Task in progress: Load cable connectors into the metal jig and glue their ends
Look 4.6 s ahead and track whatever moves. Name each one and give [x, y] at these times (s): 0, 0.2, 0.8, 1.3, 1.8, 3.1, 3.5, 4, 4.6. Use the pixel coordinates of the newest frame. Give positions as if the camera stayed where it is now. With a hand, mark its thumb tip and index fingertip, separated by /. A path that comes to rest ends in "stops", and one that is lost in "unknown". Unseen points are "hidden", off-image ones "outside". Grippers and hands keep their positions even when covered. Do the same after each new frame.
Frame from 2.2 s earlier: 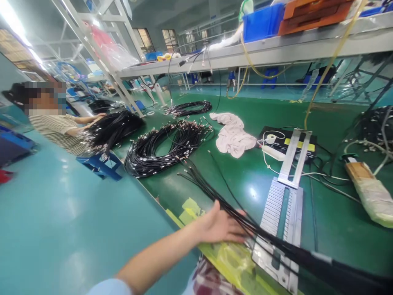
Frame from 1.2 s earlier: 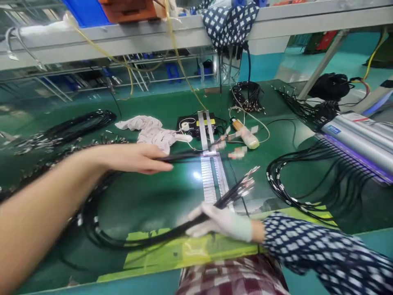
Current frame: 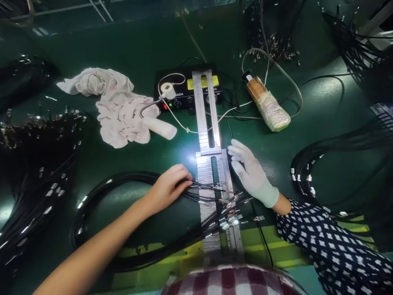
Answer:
bundle of black cables with connectors: [92, 199] [95, 197] [109, 184] [107, 185] [101, 190] [110, 190] [97, 205] [90, 205] [104, 190]
left hand: [191, 181]/[193, 182] [189, 175]/[191, 177] [188, 164]/[201, 163] [185, 169]/[199, 166] [184, 180]/[188, 182] [197, 175]/[206, 168] [198, 177]/[203, 172] [176, 178]/[179, 178] [194, 173]/[195, 176]
right hand: [235, 161]/[228, 149] [236, 157]/[230, 148] [234, 159]/[228, 150] [233, 160]/[226, 152] [236, 165]/[229, 157] [233, 166]/[226, 158] [234, 165]/[227, 159] [237, 170]/[231, 163] [235, 170]/[228, 163]

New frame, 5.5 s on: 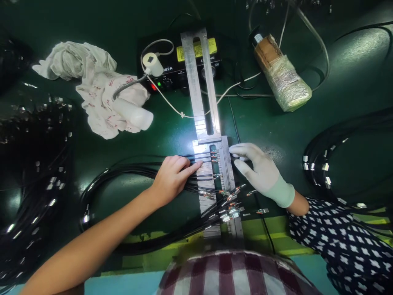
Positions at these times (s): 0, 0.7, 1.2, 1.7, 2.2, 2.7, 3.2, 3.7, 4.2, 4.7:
bundle of black cables with connectors: [95, 185] [99, 183] [102, 181] [100, 183] [98, 185] [106, 179] [108, 178] [95, 188] [76, 204] [70, 216]
left hand: [188, 169]/[201, 162] [189, 171]/[198, 169] [191, 173]/[204, 167] [189, 176]/[199, 169] [193, 178]/[206, 174] [193, 175]/[208, 170] [195, 179]/[207, 171] [192, 186]/[197, 182] [202, 198]/[206, 190] [183, 189]/[188, 184]
right hand: [236, 160]/[229, 152] [236, 159]/[229, 152] [236, 159]/[229, 152] [236, 159]/[229, 153] [236, 160]/[229, 153] [235, 160]/[228, 154] [236, 159]/[229, 154] [236, 159]/[229, 154] [219, 199]/[218, 189] [225, 263]/[235, 249]

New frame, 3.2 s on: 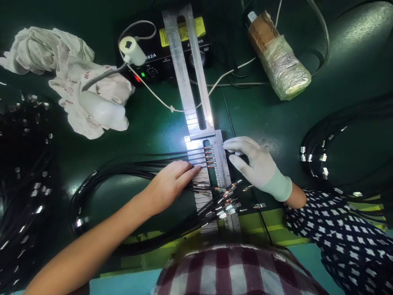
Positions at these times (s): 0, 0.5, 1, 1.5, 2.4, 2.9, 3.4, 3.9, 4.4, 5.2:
bundle of black cables with connectors: [88, 184] [72, 198] [19, 238] [28, 250] outside [39, 255] [38, 253] [10, 291] [26, 268] [52, 232]
left hand: [189, 177]/[201, 168] [186, 185]/[191, 180] [197, 196]/[201, 187] [177, 188]/[182, 183] [216, 187]/[216, 187] [178, 185]/[178, 183] [177, 184]/[178, 182] [207, 186]/[206, 184] [200, 190]/[208, 185] [194, 183]/[203, 176]
right hand: [231, 154]/[223, 149] [231, 154]/[223, 149] [215, 196]/[213, 186] [223, 258]/[233, 244] [223, 187]/[224, 187] [223, 182]/[229, 187] [220, 181]/[228, 188] [219, 182]/[223, 187] [221, 182]/[228, 188] [230, 160]/[230, 164]

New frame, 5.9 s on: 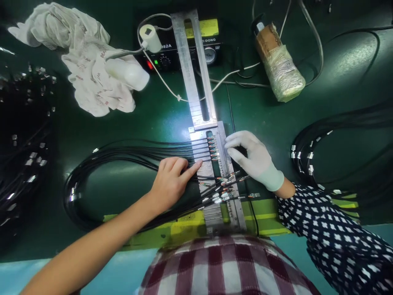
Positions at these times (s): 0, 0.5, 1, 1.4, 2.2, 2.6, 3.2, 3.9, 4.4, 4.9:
bundle of black cables with connectors: [80, 170] [15, 217] [15, 217] [15, 217] [0, 221] [3, 221] [43, 191] [57, 179] [39, 184] [20, 195]
left hand: [187, 171]/[201, 163] [200, 111]/[193, 114] [200, 103]/[196, 106] [201, 99]/[198, 108] [192, 162]/[195, 160] [190, 171]/[189, 172] [194, 166]/[199, 167] [193, 162]/[201, 160] [195, 172]/[209, 162] [197, 169]/[213, 161]
right hand: [229, 149]/[226, 150] [220, 155]/[217, 148] [220, 147]/[218, 146] [221, 148]/[219, 146] [232, 182]/[228, 170] [241, 213]/[245, 221] [233, 154]/[228, 157] stops

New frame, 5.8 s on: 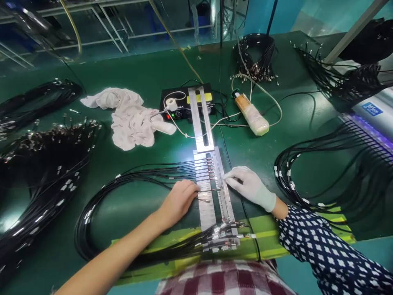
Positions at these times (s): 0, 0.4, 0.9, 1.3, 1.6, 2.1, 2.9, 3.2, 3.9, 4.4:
bundle of black cables with connectors: [95, 200] [101, 194] [103, 192] [105, 190] [105, 191] [102, 194] [106, 192] [106, 193] [98, 198] [92, 205]
left hand: [197, 193]/[201, 192] [189, 189]/[200, 186] [189, 189]/[203, 183] [190, 188]/[205, 182] [189, 189]/[202, 184] [189, 197]/[196, 194] [199, 192]/[205, 188] [200, 192]/[206, 189] [202, 194]/[211, 187] [205, 188]/[212, 184]

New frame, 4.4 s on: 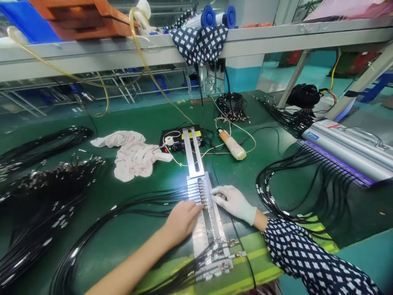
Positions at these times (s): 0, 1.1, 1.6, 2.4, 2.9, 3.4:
bundle of black cables with connectors: [89, 233] [90, 232] [83, 238] [81, 218] [79, 223] [84, 218]
left hand: [196, 210]/[203, 206] [193, 163]/[191, 166] [164, 276]/[173, 263] [143, 256]/[155, 246] [170, 223]/[173, 214] [195, 210]/[195, 213]
right hand: [213, 197]/[211, 195] [210, 185]/[207, 185] [214, 190]/[211, 190] [215, 191]/[212, 190] stops

